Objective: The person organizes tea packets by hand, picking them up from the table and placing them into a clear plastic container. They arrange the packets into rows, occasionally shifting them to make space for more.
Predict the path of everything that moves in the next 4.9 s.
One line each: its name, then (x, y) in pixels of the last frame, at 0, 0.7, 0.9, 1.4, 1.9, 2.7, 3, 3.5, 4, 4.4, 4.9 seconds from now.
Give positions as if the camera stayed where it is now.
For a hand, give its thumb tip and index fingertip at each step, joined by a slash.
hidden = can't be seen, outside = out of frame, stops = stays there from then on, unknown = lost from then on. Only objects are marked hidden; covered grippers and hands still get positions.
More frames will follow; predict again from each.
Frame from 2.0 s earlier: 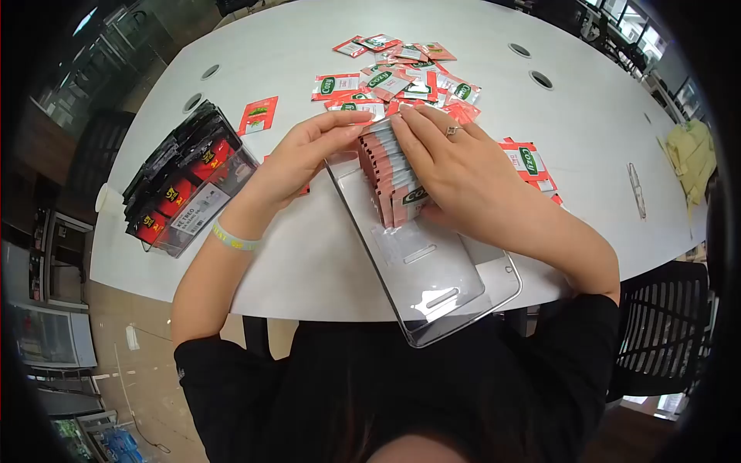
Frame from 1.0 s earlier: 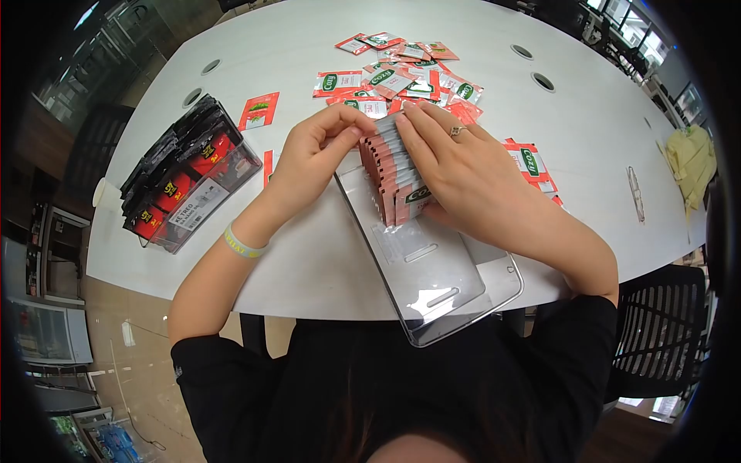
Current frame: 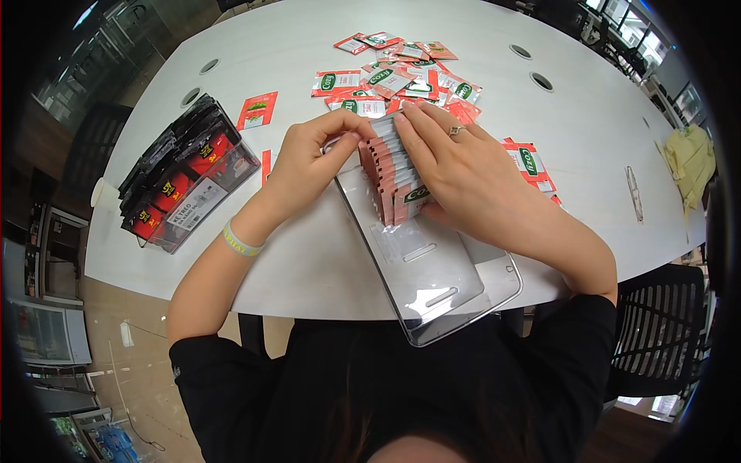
left hand: (357, 136)/(369, 136) (369, 139)/(372, 136) (367, 141)/(373, 132) (366, 151)/(380, 141) (366, 156)/(380, 145) (372, 159)/(379, 147) (372, 161)/(379, 151) (369, 160)/(377, 152) (376, 168)/(381, 159) (369, 173)/(382, 166) (377, 186)/(385, 169)

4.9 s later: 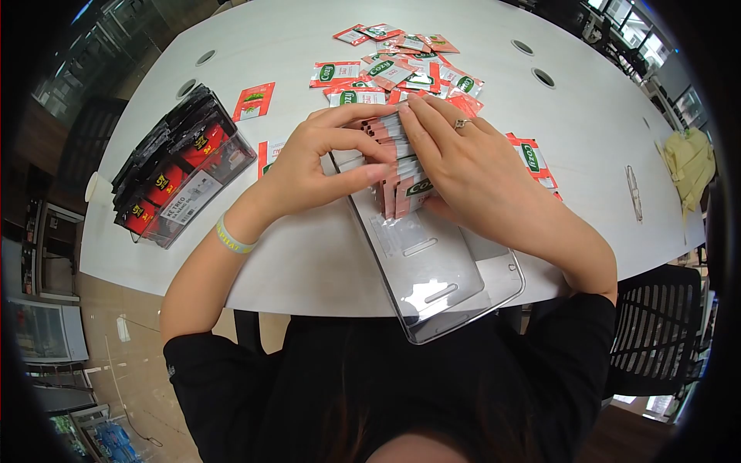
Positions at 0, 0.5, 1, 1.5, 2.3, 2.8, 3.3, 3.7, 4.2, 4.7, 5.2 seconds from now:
clear plastic container: (420, 231) (422, 232) (419, 236) (415, 245) (417, 236) (423, 240) (423, 241) (422, 241) (424, 243) (419, 248) (418, 241)
row of pink Cozy tea packets: (398, 163) (397, 161) (391, 166) (385, 176) (407, 168) (413, 170) (408, 167) (407, 170) (407, 179) (403, 188) (405, 181)
pink Cozy tea packet: (464, 83) (464, 83) (464, 83) (464, 83) (464, 83) (466, 87) (467, 203) (418, 222) (418, 228) (421, 228) (414, 231)
left hand: (378, 179)/(386, 162) (393, 211)/(391, 93) (378, 215)/(383, 91) (362, 221)/(386, 109) (380, 215)/(405, 99) (402, 222)/(414, 99) (397, 215)/(406, 102) (382, 219)/(409, 104) (378, 202)/(399, 100) (324, 134)/(342, 72) (342, 129)/(314, 116)
right hand: (441, 172)/(416, 110) (441, 176)/(414, 112) (435, 185)/(408, 117) (432, 186)/(401, 123) (479, 87)/(489, 74) (465, 96)/(479, 87) (486, 183)/(476, 146) (438, 200)/(439, 188) (433, 218)/(416, 168) (444, 224)/(397, 138) (443, 113)/(449, 83)

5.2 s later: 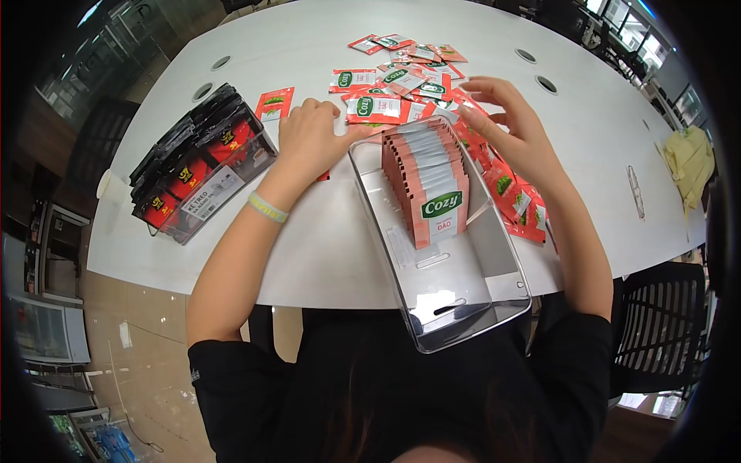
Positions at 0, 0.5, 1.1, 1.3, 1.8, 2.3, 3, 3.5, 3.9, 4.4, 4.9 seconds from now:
pink Cozy tea packet: (374, 108) (363, 66) (479, 123) (473, 204) (446, 225) stops
pink Cozy tea packet: (402, 79) (402, 79) (402, 79) (402, 79) (402, 79) (402, 79) (402, 79) (421, 87) (461, 57) (516, 92) (441, 240)
left hand: (364, 131)/(335, 120) (338, 85)/(331, 81) (404, 161)/(438, 162) (375, 125)/(388, 98) (372, 103)/(374, 85) (354, 105)/(349, 98) (365, 122)/(359, 116) (447, 323)/(435, 300) (519, 270)/(514, 260) (396, 229)/(401, 240) (330, 77)/(329, 70)
right hand: (461, 114)/(464, 88) (466, 106)/(459, 99) (502, 126)/(484, 119) (489, 199)/(483, 186) (461, 217)/(462, 187) (449, 110)/(463, 104) (414, 79)/(413, 61) (427, 105)/(412, 79) (460, 81)/(443, 35) (514, 104)/(516, 68) (455, 234)/(466, 214)

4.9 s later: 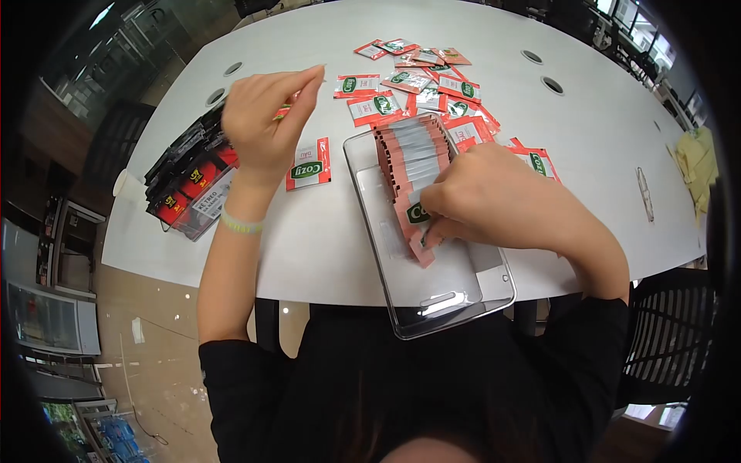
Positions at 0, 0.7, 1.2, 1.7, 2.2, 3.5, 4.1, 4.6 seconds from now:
clear plastic container: (427, 227) (427, 227) (427, 227) (427, 227) (427, 227) (442, 218) stops
row of pink Cozy tea packets: (417, 176) (417, 176) (417, 176) (417, 176) (417, 176) (431, 176) stops
pink Cozy tea packet: (406, 81) (406, 81) (402, 84) (455, 54) (445, 219) (449, 236) (447, 254) (447, 253)
pink Cozy tea packet: (452, 57) (452, 57) (452, 57) (452, 57) (452, 57) (454, 55) (451, 38) (399, 63)
left hand: (320, 86)/(318, 80) (360, 106)/(354, 108) (362, 113)/(358, 115) (360, 114)/(355, 113) (397, 147)/(402, 149) (430, 217)/(404, 211) (431, 237)/(402, 191) (428, 224)/(412, 193)
right hand: (443, 233)/(454, 214) (433, 131)/(450, 112) (403, 102)/(411, 74) (469, 66)/(479, 64) (464, 213)/(476, 203) (450, 46)/(466, 52) (461, 37)/(451, 35) (392, 82)/(390, 62)

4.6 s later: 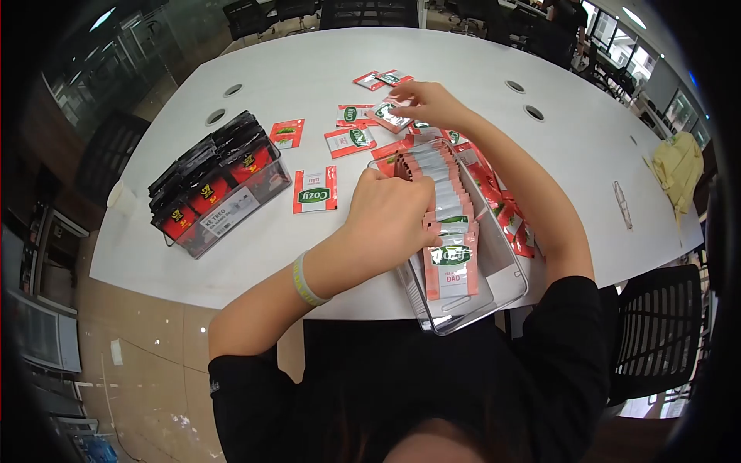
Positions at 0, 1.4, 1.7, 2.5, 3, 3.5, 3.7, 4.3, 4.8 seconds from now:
clear plastic container: (446, 235) (439, 233) (436, 230) (444, 221) (427, 216) (429, 212) (431, 213) (432, 206) (429, 207)
row of pink Cozy tea packets: (438, 203) (434, 187) (430, 184) (432, 182) (419, 177) (415, 171) stops
pink Cozy tea packet: (403, 95) hidden hidden (451, 226) (433, 215) hidden hidden hidden hidden
pink Cozy tea packet: (423, 89) (423, 89) (423, 89) (423, 97) (446, 91) (434, 213) (436, 210) (433, 216) (427, 204)
left hand: (434, 241)/(420, 213) (432, 225)/(423, 213) (429, 236)/(429, 214) (426, 223)/(411, 211) (408, 213)/(393, 199) (405, 207)/(389, 196) (405, 202)/(390, 195) (417, 217)/(389, 202) (414, 206)/(406, 178)
right hand: (395, 113)/(392, 94) (472, 240)/(466, 230) (468, 227)/(462, 217) (421, 98)/(433, 94) (446, 100)/(448, 85) (459, 209)/(459, 197) (452, 200)/(451, 190) (444, 200)/(415, 162) (417, 90)/(435, 81)

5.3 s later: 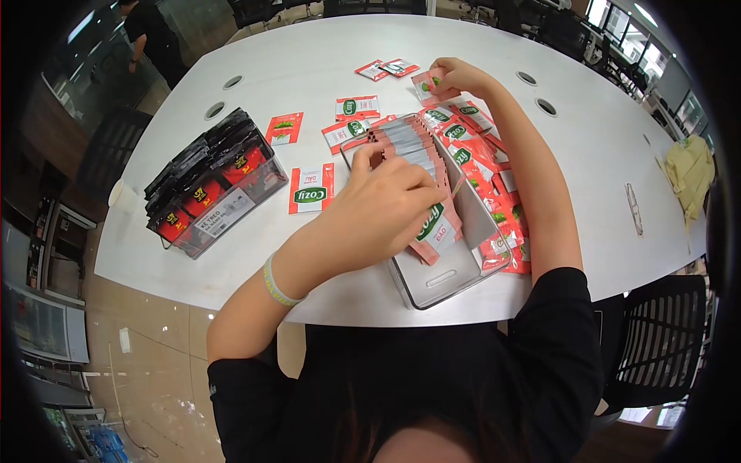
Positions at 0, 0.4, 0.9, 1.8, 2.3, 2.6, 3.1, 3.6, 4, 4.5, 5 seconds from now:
clear plastic container: (426, 212) (424, 211) (425, 206) (421, 200) (424, 193) (424, 190) (422, 200) (425, 205) (428, 208) (429, 211) (422, 217)
row of pink Cozy tea packets: (415, 175) (409, 174) (415, 175) (415, 170) (415, 163) (410, 155) (416, 160) (424, 166) (428, 171) (434, 179) (442, 188)
pink Cozy tea packet: (433, 87) (418, 53) (395, 49) (437, 242) (443, 209) hidden hidden hidden (439, 212) (443, 213) (445, 224)
left hand: (420, 214)/(439, 201) (428, 238)/(440, 195) (420, 228)/(434, 166) (408, 217)/(427, 161) (412, 200)/(413, 111) (433, 190)/(375, 109) (427, 191)/(396, 137) (439, 216)/(398, 141) (433, 214)/(391, 147) (440, 232)/(402, 137) (419, 235)/(430, 150)
right hand: (433, 91)/(430, 80) (447, 57)/(431, 58) (449, 55)/(432, 42) (449, 246)/(424, 239) (446, 187)/(402, 147) (442, 185)/(412, 116) (426, 212)/(414, 129) (438, 208)/(415, 128) (442, 205)/(416, 128) (438, 228)/(422, 131) (476, 120)/(482, 60)

